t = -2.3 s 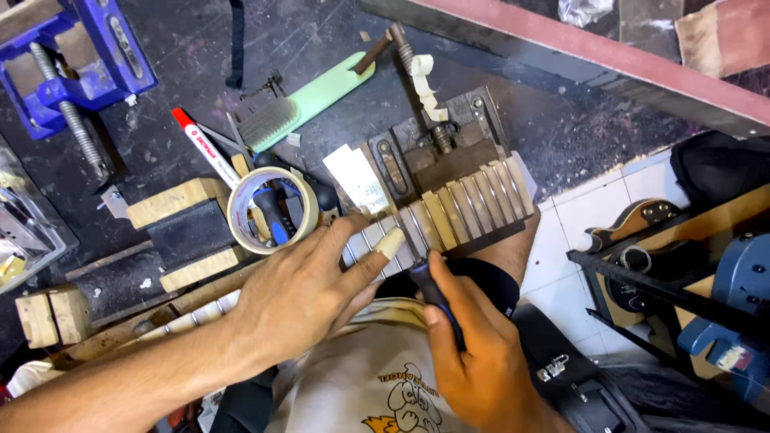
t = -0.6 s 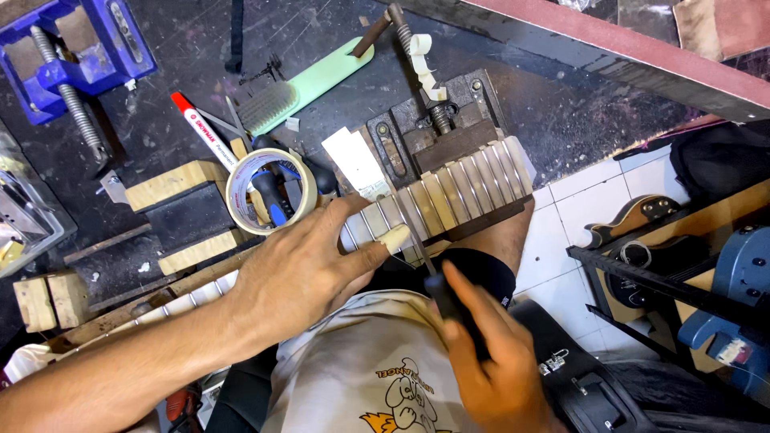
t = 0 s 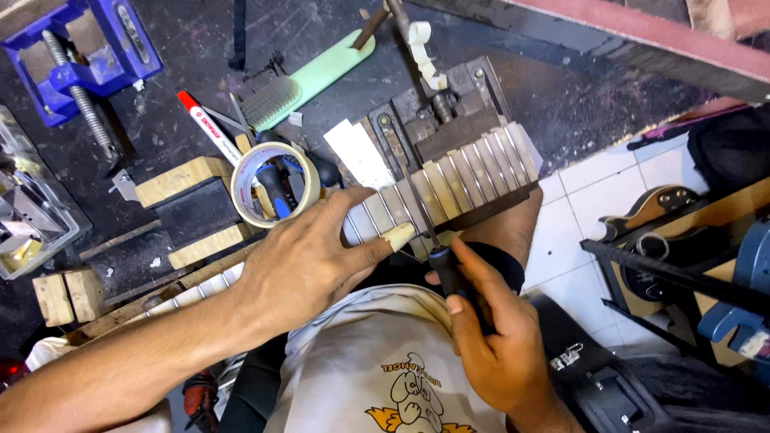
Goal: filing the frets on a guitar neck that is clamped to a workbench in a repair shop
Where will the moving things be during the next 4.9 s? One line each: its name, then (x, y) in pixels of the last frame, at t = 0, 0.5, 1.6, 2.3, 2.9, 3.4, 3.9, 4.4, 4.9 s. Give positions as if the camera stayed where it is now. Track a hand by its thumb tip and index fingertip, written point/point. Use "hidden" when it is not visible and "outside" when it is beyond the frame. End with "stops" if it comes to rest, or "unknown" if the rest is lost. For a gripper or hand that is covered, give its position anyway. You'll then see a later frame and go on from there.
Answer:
fret file with black and blue handle: (436, 243) (427, 260) (436, 270) (433, 267) (426, 246) (431, 255) (437, 231) (441, 274) (429, 251)
right hand: (457, 299)/(457, 241) (447, 310)/(443, 269) (456, 321)/(456, 271) (452, 319)/(451, 276) (454, 296)/(445, 243) (454, 312)/(451, 258) (456, 286)/(460, 234) (466, 329)/(460, 275) (447, 300)/(446, 255)

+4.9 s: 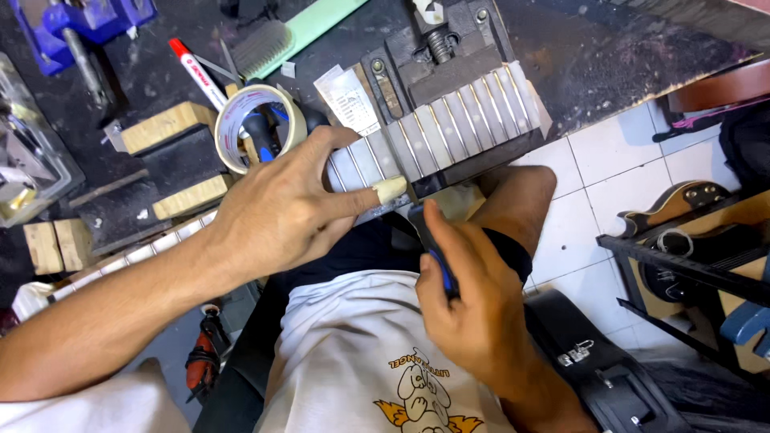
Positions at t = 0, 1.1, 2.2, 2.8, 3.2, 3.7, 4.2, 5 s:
fret file with black and blue handle: (414, 201) (428, 243) (408, 202) (404, 201) (427, 246) (421, 228) (430, 254) (418, 244)
left hand: (357, 218)/(377, 193) (349, 209)/(374, 183) (352, 200)/(363, 176) (351, 203)/(366, 175) (346, 210)/(369, 193) (348, 211)/(371, 192) (365, 210)/(382, 178) (360, 209)/(367, 181)
right hand: (432, 255)/(431, 204) (440, 298)/(418, 245) (418, 246)/(403, 197) (423, 252)/(413, 205) (443, 299)/(433, 260) (435, 277)/(414, 238) (438, 299)/(438, 261) (432, 293)/(437, 258)

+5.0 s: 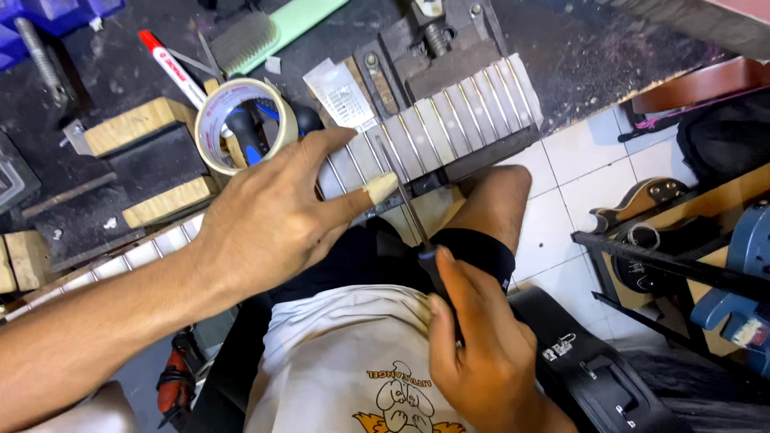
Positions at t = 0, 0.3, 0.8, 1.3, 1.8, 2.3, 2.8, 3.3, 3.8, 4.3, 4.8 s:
fret file with black and blue handle: (425, 244) (443, 269) (444, 265) (431, 247) (406, 188) (403, 191) (420, 246) (426, 246) (434, 247) (430, 228) (437, 254)
left hand: (361, 209)/(368, 180) (357, 202)/(380, 176) (369, 205)/(382, 172) (356, 208)/(375, 181) (347, 211)/(366, 175) (359, 210)/(359, 187) (357, 213)/(366, 189) (354, 208)/(370, 188) (355, 214)/(376, 181) (362, 211)/(378, 176) (368, 211)/(384, 183)
right hand: (441, 295)/(447, 258) (461, 321)/(459, 281) (461, 313)/(461, 277) (445, 304)/(443, 263) (424, 246)/(419, 195) (416, 258)/(413, 201) (433, 305)/(431, 262) (433, 306)/(429, 262) (447, 302)/(444, 258) (443, 282)/(438, 234) (450, 304)/(454, 260)

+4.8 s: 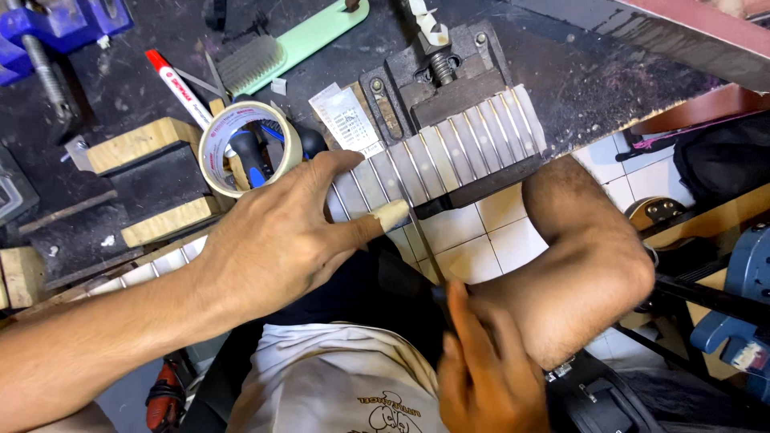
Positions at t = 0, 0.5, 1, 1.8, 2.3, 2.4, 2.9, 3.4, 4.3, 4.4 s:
fret file with black and blue handle: (440, 281) (442, 283) (464, 250) (460, 262) (465, 259) (463, 258) (433, 296) (436, 295) (413, 248) (436, 294)
left hand: (371, 237)/(387, 209) (380, 239)/(358, 181) (361, 234)/(376, 203) (363, 231)/(376, 205) (376, 237)/(363, 212) (368, 224)/(361, 211) (344, 244)/(366, 216) (348, 238)/(371, 210) (346, 236)/(380, 203) (347, 235)/(376, 204)
right hand: (453, 334)/(457, 289) (452, 341)/(458, 296) (485, 304)/(489, 257) (485, 312)/(489, 266) (491, 310)/(495, 261) (486, 315)/(496, 262) (452, 353)/(456, 303) (455, 351)/(459, 299) (432, 300)/(428, 254) (452, 340)/(449, 304)

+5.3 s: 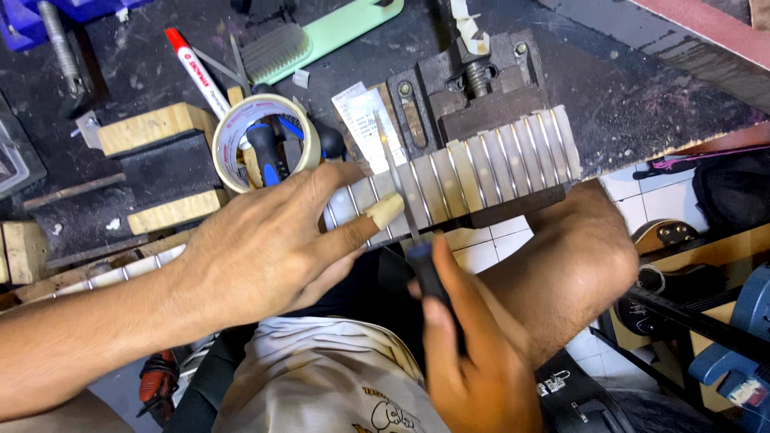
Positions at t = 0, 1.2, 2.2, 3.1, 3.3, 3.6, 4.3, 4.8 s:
fret file with black and blue handle: (416, 238) (429, 285) (442, 329) (438, 304) (411, 229) (421, 261) (430, 278) (435, 296)
left hand: (354, 240)/(387, 198) (364, 242)/(375, 221) (363, 250)/(371, 226) (353, 247)/(367, 198) (353, 250)/(364, 198) (352, 257)/(371, 197) (350, 247)/(374, 219) (355, 253)/(368, 226)
right hand: (438, 302)/(439, 239) (450, 336)/(449, 285) (462, 389)/(460, 328) (458, 364)/(453, 306) (420, 291)/(424, 234) (432, 320)/(427, 270) (452, 333)/(446, 280) (457, 353)/(458, 292)

